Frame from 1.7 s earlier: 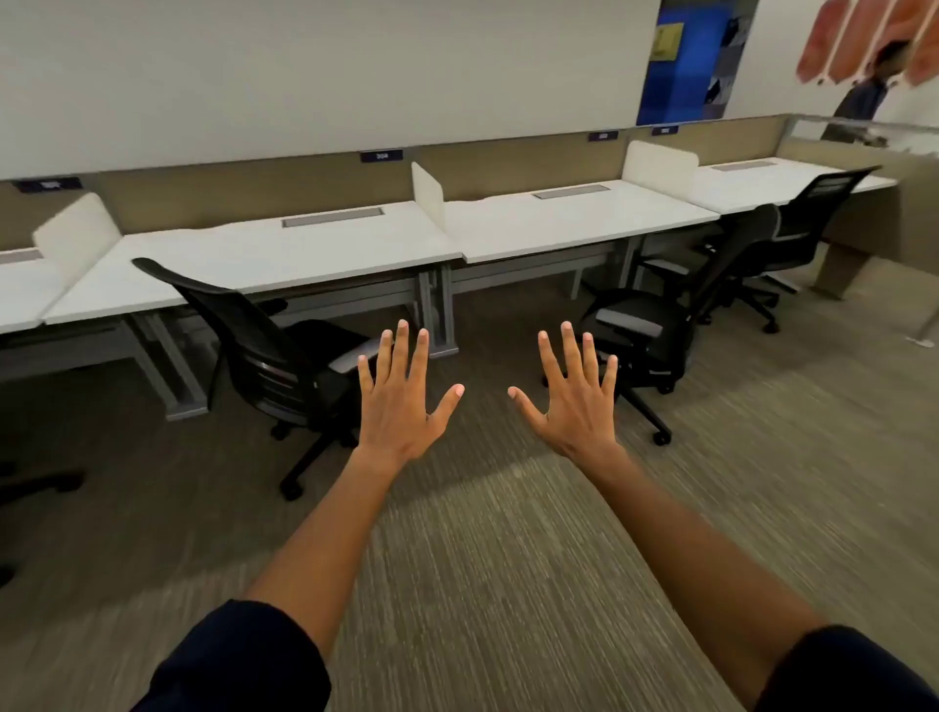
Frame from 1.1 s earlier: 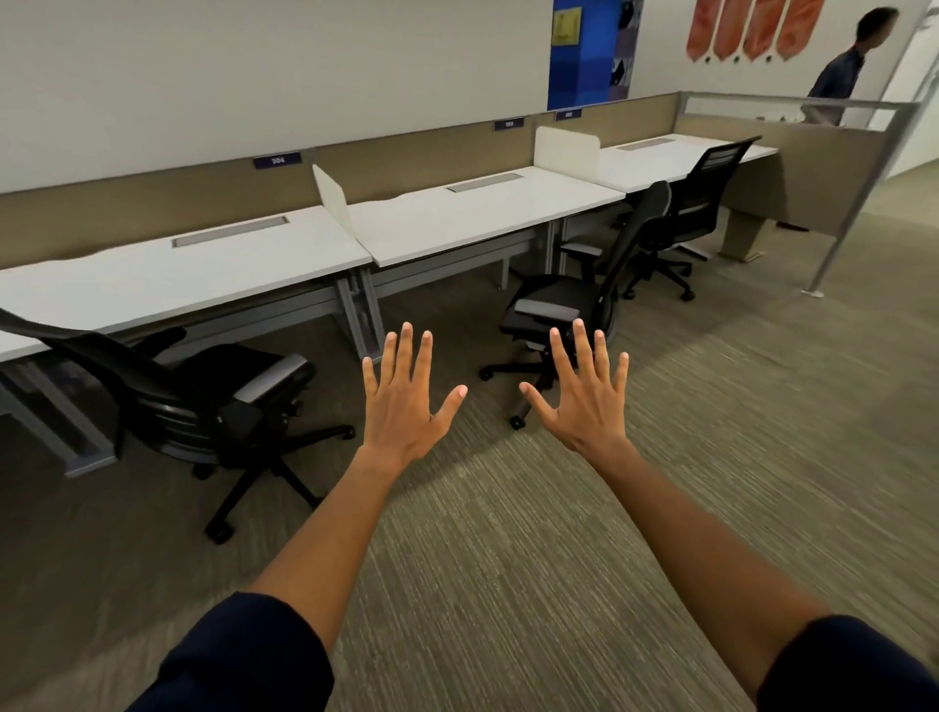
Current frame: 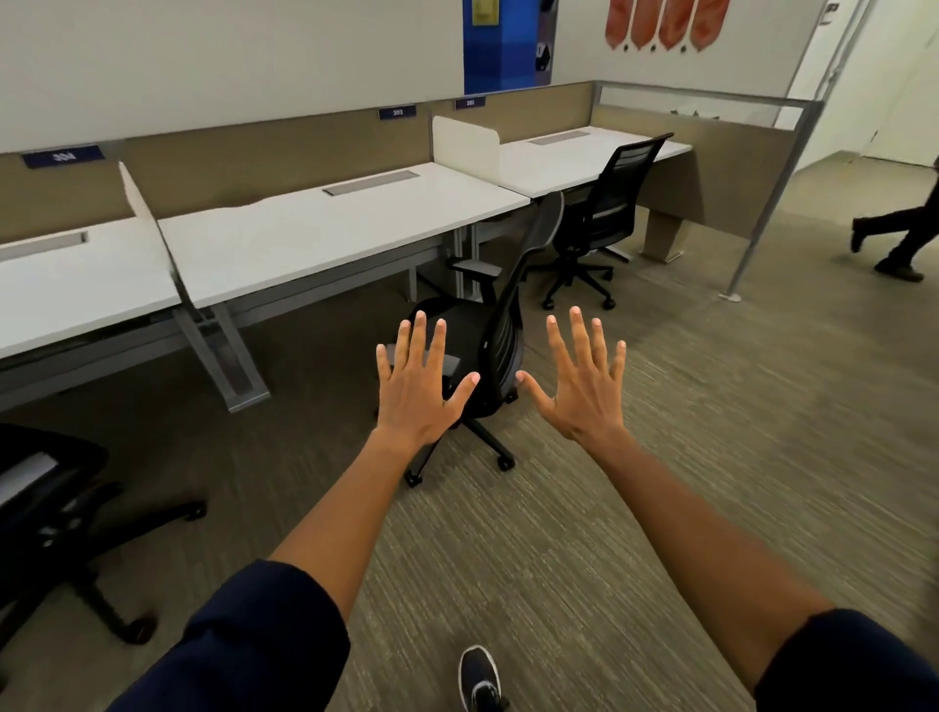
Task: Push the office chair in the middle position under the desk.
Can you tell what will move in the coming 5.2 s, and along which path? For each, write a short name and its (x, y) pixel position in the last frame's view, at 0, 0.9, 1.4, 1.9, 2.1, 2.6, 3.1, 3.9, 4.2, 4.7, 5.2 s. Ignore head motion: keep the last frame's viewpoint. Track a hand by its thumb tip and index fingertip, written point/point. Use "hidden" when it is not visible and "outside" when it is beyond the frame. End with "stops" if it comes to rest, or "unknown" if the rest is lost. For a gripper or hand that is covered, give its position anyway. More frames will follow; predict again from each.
black mesh-back office chair: (484, 335) (484, 335) (484, 335) (490, 334) (484, 332) (472, 337) (452, 331) (421, 296) (417, 292) (373, 301) (373, 301)
left hand: (472, 374)/(438, 321) (528, 233)/(504, 209) (570, 227)/(542, 209) (546, 238)/(526, 230) (530, 244)/(508, 244) (478, 238)/(451, 247) (442, 231)/(420, 239) (404, 201)/(388, 210) (395, 194)/(380, 200) (393, 187)/(372, 180) (337, 208)/(304, 198)
right hand: (522, 374)/(555, 321) (560, 215)/(576, 189) (562, 204)/(560, 190) (553, 209)/(551, 214) (548, 202)/(551, 214) (520, 222)/(518, 226) (487, 215)/(494, 228) (444, 185)/(460, 201) (434, 183)/(449, 200) (410, 178)/(416, 177) (346, 197)/(342, 185)

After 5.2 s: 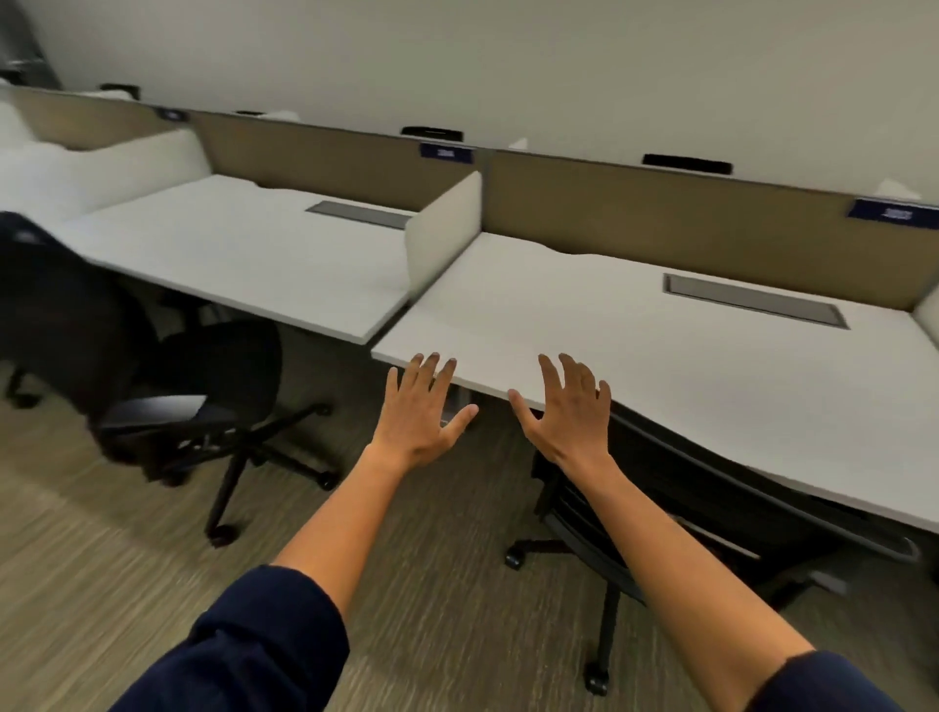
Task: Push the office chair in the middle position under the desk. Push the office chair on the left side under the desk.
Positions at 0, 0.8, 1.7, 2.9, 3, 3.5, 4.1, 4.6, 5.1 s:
black mesh-back office chair: (139, 367) (139, 367) (139, 367) (138, 372) (140, 373) (156, 384) (182, 376) (203, 359) (213, 349)
left hand: (473, 405)/(449, 355) outside outside outside outside outside outside/(12, 251) (30, 232)/(54, 240) (42, 236)/(61, 222)
right hand: (510, 391)/(544, 358) outside/(44, 404) outside outside outside outside (7, 269)/(53, 278) (49, 252)/(88, 258) (82, 247)/(115, 242)

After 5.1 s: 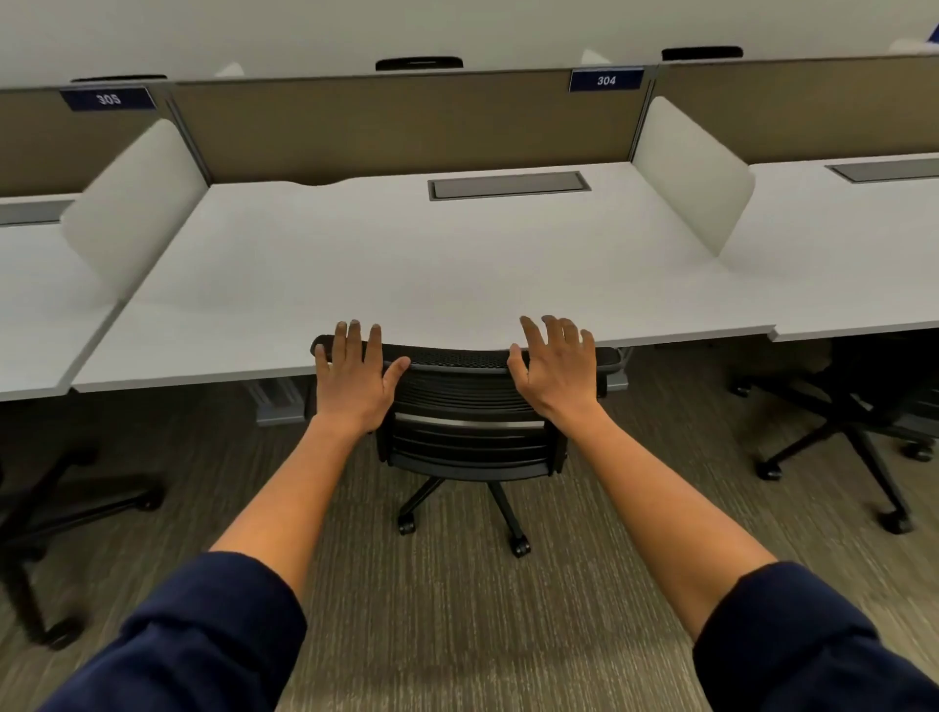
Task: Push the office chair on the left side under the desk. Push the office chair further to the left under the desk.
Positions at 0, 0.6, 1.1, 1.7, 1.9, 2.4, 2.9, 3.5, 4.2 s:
black mesh-back office chair: (469, 418) (398, 420) stops
black mesh-back office chair: (29, 529) (29, 529) (29, 529) (29, 529) (29, 529) (29, 529) (29, 529) (29, 529) outside
left hand: (401, 358)/(371, 325) (405, 384)/(362, 332) (124, 522)/(50, 465) outside outside outside outside outside outside
right hand: (515, 347)/(531, 321) (473, 379)/(499, 319) (168, 479)/(191, 385) outside outside outside outside outside outside

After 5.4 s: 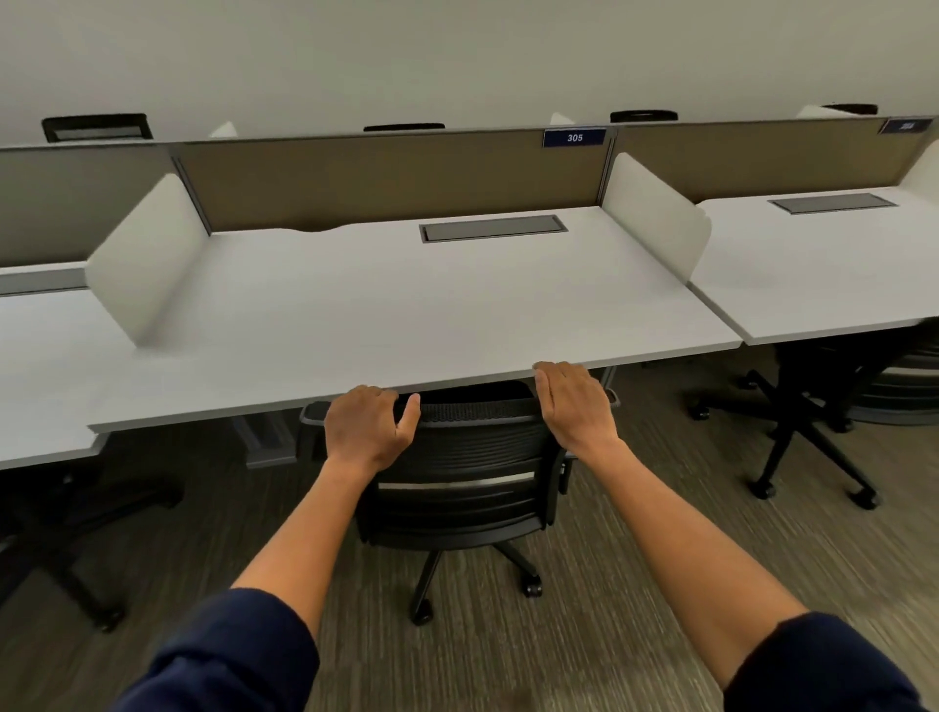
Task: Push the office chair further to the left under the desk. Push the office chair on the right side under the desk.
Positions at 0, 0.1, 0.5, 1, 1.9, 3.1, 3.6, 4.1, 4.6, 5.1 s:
black mesh-back office chair: (462, 470) (460, 464) (469, 452) (466, 442) (463, 434) (460, 416) stops
left hand: (415, 396)/(385, 431) (421, 389)/(391, 425) (446, 365)/(416, 399) (446, 349)/(417, 385) (428, 331)/(412, 336) (437, 386)/(395, 354) (570, 457)/(527, 403) (810, 625)/(754, 530) outside outside
right hand: (543, 373)/(543, 376) (533, 371)/(540, 376) (547, 342)/(557, 361) (531, 332)/(542, 336) (543, 318)/(550, 318) (601, 349)/(625, 324) (644, 433)/(672, 380) (891, 630)/(922, 545) outside outside

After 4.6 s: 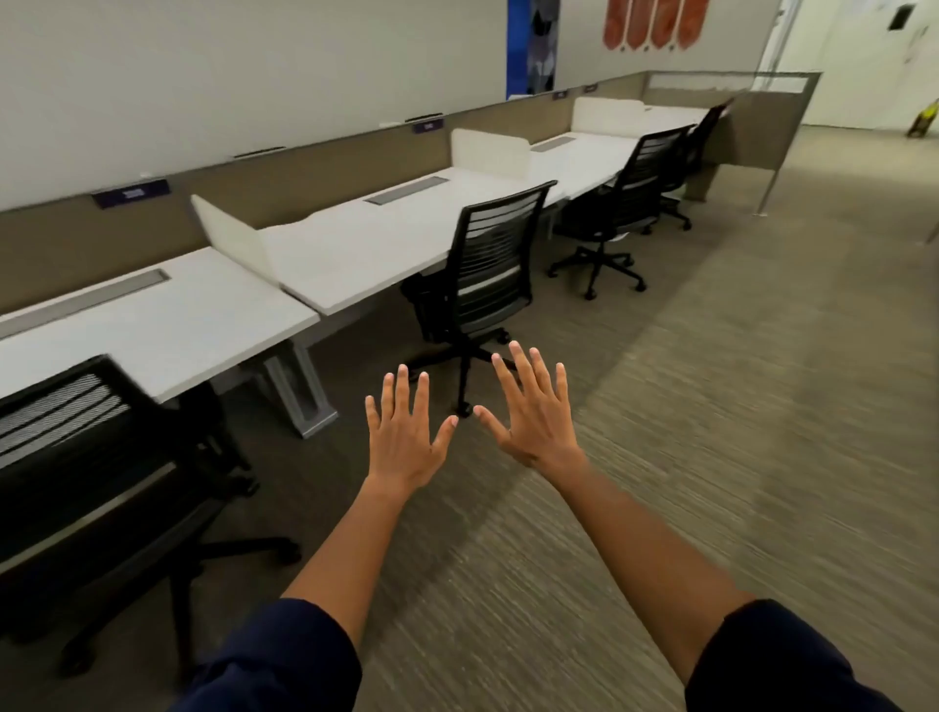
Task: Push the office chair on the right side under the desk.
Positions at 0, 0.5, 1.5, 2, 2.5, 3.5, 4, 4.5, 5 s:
black mesh-back office chair: (477, 276) (477, 276) (477, 276) (477, 276) (477, 276) (488, 278) (484, 279) (443, 324) (443, 324)
left hand: (451, 416)/(419, 373) (580, 366)/(550, 331) (573, 237)/(553, 220) (557, 211)/(536, 198) (524, 198)/(503, 184) (511, 177)/(507, 196) (510, 182)/(506, 200) (528, 183)/(505, 181) (575, 178)/(555, 164)
right hand: (478, 407)/(500, 356) (624, 356)/(642, 318) (607, 224)/(617, 205) (590, 194)/(592, 179) (552, 185)/(548, 171) (524, 175)/(534, 183) (525, 178)/(532, 188) (536, 179)/(528, 170) (581, 178)/(577, 160)

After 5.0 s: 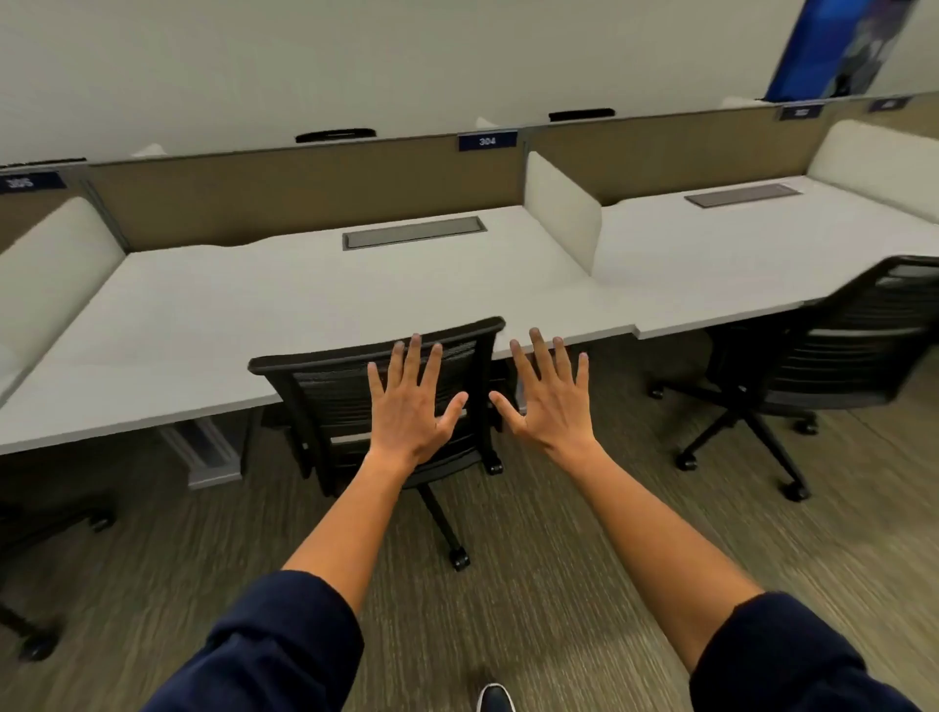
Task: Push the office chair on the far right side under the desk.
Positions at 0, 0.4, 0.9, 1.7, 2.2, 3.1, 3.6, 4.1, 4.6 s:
black mesh-back office chair: (814, 352) (814, 352) (814, 352) (814, 352) (814, 352) (829, 363) (847, 377) (843, 373) (820, 354)
left hand: (460, 395)/(432, 343) (642, 455)/(617, 388) outside outside outside outside outside outside outside
right hand: (493, 394)/(518, 338) (670, 455)/(705, 399) outside outside outside outside outside outside outside

